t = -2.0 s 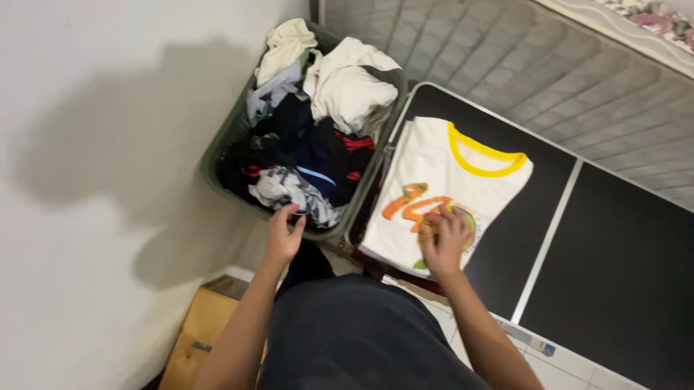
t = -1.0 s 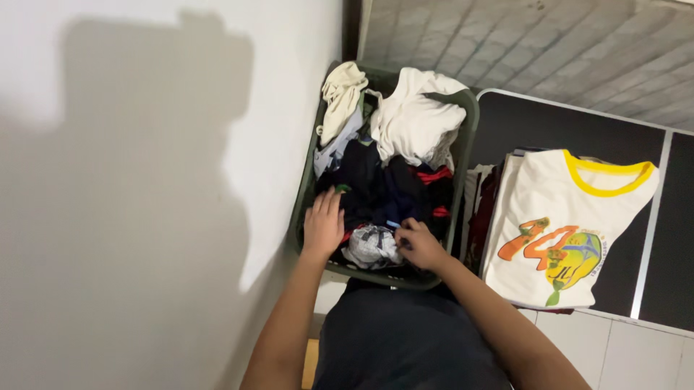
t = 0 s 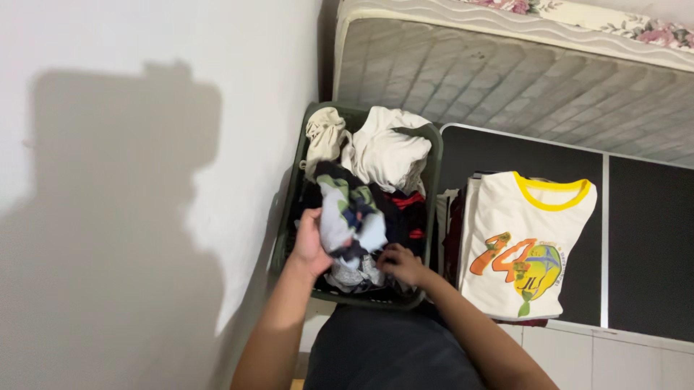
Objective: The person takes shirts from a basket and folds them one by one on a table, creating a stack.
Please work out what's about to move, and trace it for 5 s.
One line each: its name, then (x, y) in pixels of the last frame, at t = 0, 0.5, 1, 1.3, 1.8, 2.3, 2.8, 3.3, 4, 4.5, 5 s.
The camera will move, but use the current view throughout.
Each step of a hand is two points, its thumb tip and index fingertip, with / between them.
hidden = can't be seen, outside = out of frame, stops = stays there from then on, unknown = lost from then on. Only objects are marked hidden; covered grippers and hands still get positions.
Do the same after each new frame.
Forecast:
black T-shirt with cartoon print: (349, 214) (417, 284) (540, 383) outside outside outside outside outside outside outside outside
left hand: (321, 210)/(348, 209) (391, 282)/(413, 282) (496, 341)/(527, 332) outside outside outside (682, 260)/(662, 251) outside outside outside outside
right hand: (384, 270)/(381, 265) (417, 273)/(405, 267) (609, 382)/(564, 363) outside outside outside outside outside outside outside outside

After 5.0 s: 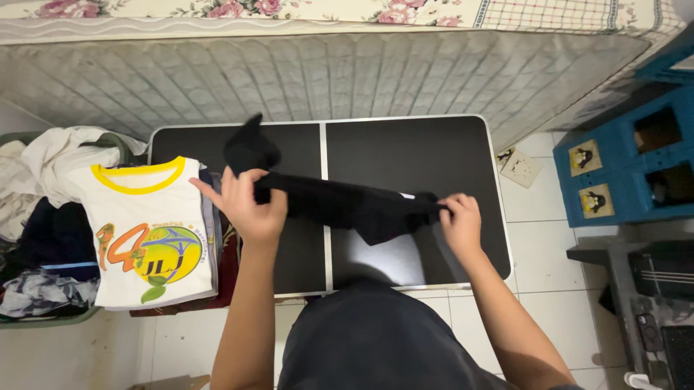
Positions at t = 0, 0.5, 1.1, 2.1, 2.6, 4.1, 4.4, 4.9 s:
black T-shirt with cartoon print: (345, 204) (373, 208) (357, 225) (363, 237) (352, 188) (361, 214) (368, 168) (386, 129)
left hand: (277, 182)/(266, 176) (312, 183)/(302, 186) (327, 196)/(319, 211) (254, 263)/(262, 253) (258, 172)/(240, 153) (279, 284)/(274, 289) (255, 184)/(244, 174) (240, 175)/(232, 167)
right hand: (442, 210)/(439, 204) (443, 209)/(450, 195) (378, 225)/(375, 209) (478, 255)/(473, 263) (442, 153)/(450, 147) (452, 282)/(457, 292) (498, 163)/(490, 160) (555, 163)/(545, 159)

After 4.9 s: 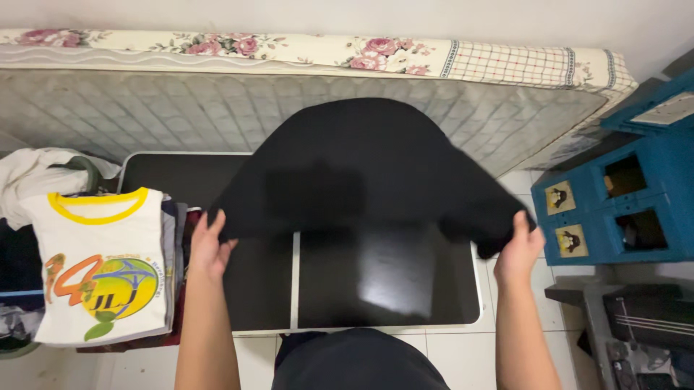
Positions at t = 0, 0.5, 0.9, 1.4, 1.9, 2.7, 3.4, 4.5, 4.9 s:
black T-shirt with cartoon print: (363, 173) (367, 232) (364, 241) (355, 246) (359, 246) (360, 214) (360, 215) (359, 252) (363, 251)
left hand: (219, 213)/(212, 204) (261, 282)/(257, 280) (256, 301)/(247, 303) (255, 323)/(246, 325) (251, 319)/(253, 325) (243, 261)/(249, 267) (256, 290)/(247, 292) (301, 354)/(302, 318) (292, 352)/(296, 321)
right hand: (522, 212)/(513, 207) (467, 304)/(465, 310) (460, 326)/(459, 329) (454, 346)/(460, 348) (465, 340)/(477, 337) (470, 230)/(475, 224) (471, 264)/(476, 269) (361, 332)/(356, 308) (391, 348)/(390, 310)

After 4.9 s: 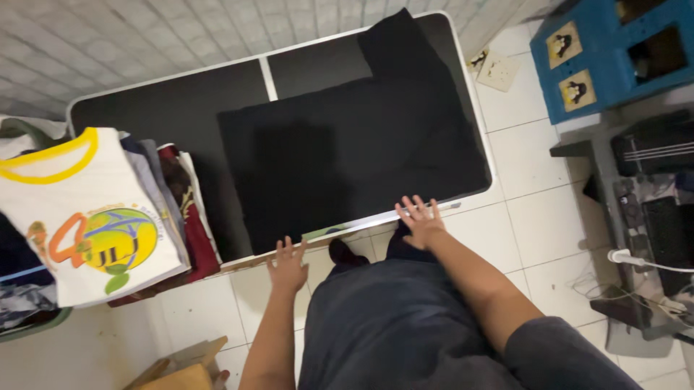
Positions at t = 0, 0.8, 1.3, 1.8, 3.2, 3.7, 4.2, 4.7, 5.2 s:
black T-shirt with cartoon print: (356, 154) (365, 145) (370, 142) (374, 139) (372, 130) (364, 136) stops
left hand: (307, 269)/(303, 240) (374, 204)/(364, 206) (448, 147)/(436, 152) (447, 158)/(444, 165) (429, 180)/(419, 180) (450, 199)/(443, 202) (443, 201)/(435, 201) (440, 201)/(427, 197) (430, 200)/(420, 197)
right hand: (403, 243)/(396, 208) (489, 186)/(486, 180) (462, 129)/(455, 125) (474, 125)/(472, 117) (465, 174)/(473, 145) (478, 195)/(480, 194) (481, 191)/(479, 194) (470, 195)/(478, 189) (476, 200)/(487, 189)

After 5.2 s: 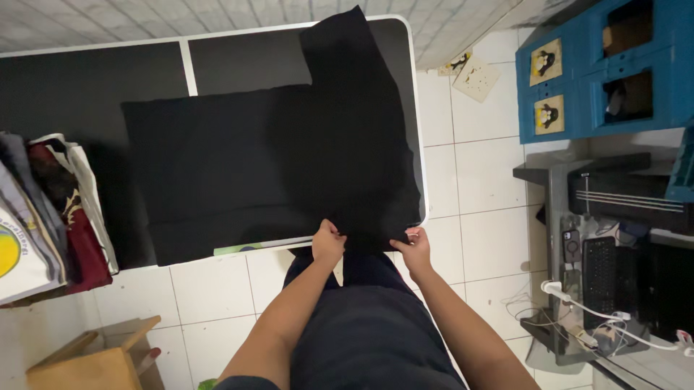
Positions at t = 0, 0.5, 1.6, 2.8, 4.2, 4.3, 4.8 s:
black T-shirt with cartoon print: (280, 166) (282, 167) (282, 161) (288, 164) (298, 167) (300, 169) (288, 137)
left hand: (344, 238)/(334, 233) (348, 232)/(335, 227) (347, 204)/(340, 187) (303, 233)/(323, 208) (179, 211)/(173, 185) (176, 184)/(169, 156) (168, 106)/(162, 64)
right hand: (394, 243)/(408, 233) (401, 232)/(410, 228) (400, 205)/(393, 190) (407, 227)/(395, 204) (429, 156)/(432, 157) (415, 127)/(417, 124) (342, 22)/outside

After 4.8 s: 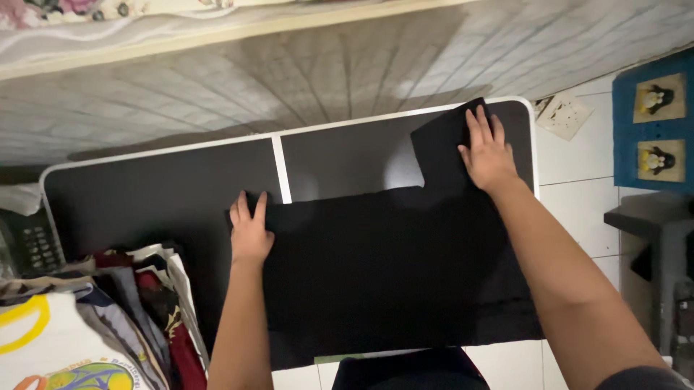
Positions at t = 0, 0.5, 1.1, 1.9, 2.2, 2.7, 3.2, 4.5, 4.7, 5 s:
black T-shirt with cartoon print: (390, 268) (384, 268) (385, 320) (383, 304) (382, 296) stops
left hand: (266, 235)/(262, 194) (260, 238)/(253, 224) (253, 332)/(251, 321) (261, 350)/(259, 333) (296, 304)/(275, 285) (309, 286)/(273, 274) (370, 290)/(361, 262) (333, 385)/(324, 363) (341, 389)/(331, 376) (420, 387)/(413, 361)
right hand: (459, 149)/(471, 112) (470, 165)/(475, 146) (533, 339)/(535, 329) outside/(490, 385) (487, 314)/(491, 298) (464, 268)/(508, 235) (400, 303)/(387, 269) (500, 369)/(506, 361) (511, 368)/(514, 356) (513, 366)/(516, 351)

